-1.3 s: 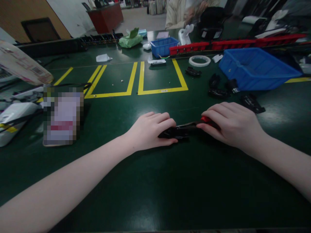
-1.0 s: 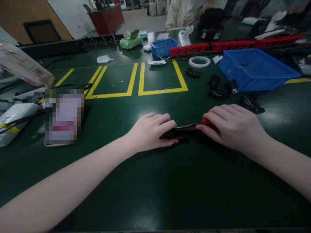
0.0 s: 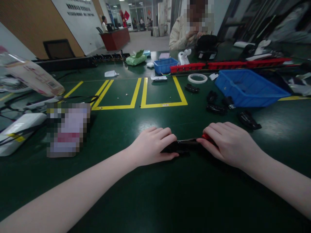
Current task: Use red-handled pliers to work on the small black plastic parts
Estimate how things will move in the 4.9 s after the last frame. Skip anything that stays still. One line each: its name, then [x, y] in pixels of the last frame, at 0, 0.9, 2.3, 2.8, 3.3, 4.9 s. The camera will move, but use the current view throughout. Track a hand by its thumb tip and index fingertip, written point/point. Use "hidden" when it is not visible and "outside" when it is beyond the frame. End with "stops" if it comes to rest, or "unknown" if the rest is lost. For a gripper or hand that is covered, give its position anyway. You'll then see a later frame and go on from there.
red-handled needle-nose pliers: [205, 137] [206, 138] [207, 136] [206, 137] [206, 136] [204, 130]
left hand: [176, 153]/[174, 143] [177, 153]/[173, 142] [175, 152]/[174, 140] [175, 151]/[174, 141] [175, 151]/[175, 141] [177, 153]/[179, 136]
right hand: [198, 138]/[205, 139] [198, 139]/[206, 141] [201, 136]/[208, 138] [199, 137]/[207, 140] [199, 137]/[208, 140] [203, 132]/[201, 126]

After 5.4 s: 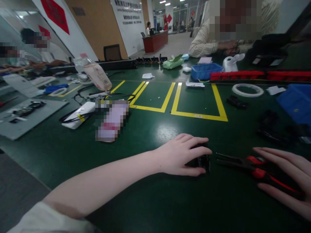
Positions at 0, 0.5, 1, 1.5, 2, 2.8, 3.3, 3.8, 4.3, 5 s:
red-handled needle-nose pliers: [254, 165] [257, 169] [257, 172] [252, 172] [249, 170] [251, 173] [247, 172] [253, 173] [252, 173] [250, 173]

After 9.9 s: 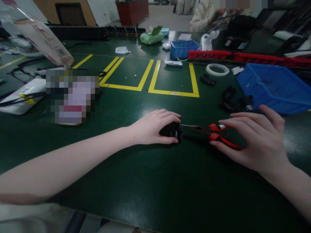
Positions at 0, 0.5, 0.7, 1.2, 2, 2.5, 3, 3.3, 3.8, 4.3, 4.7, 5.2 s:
red-handled needle-nose pliers: [213, 132] [211, 133] [210, 133] [211, 133] [210, 133] [209, 134] [211, 134] [210, 134] [213, 134] [217, 131] [216, 129] [245, 127]
right hand: [214, 138]/[219, 125] [213, 139]/[215, 127] [214, 138]/[215, 128] [212, 140]/[215, 129] [211, 140]/[214, 130] [211, 140]/[214, 129] [213, 141]/[217, 128] [211, 141]/[215, 128] [214, 141]/[218, 126] [221, 139]/[223, 122] [219, 136]/[222, 121] [261, 119]/[229, 120]

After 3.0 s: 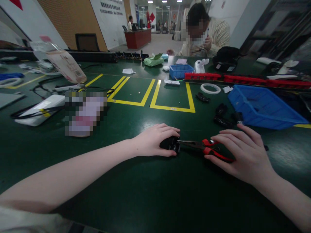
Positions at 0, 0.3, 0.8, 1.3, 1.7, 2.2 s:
red-handled needle-nose pliers: [206, 147] [206, 147] [208, 147] [212, 145] [211, 142] [235, 141]
right hand: [208, 153]/[211, 141] [207, 154]/[210, 142] [210, 154]/[212, 139] [216, 152]/[217, 136] [214, 149]/[215, 136] [247, 135]/[221, 135]

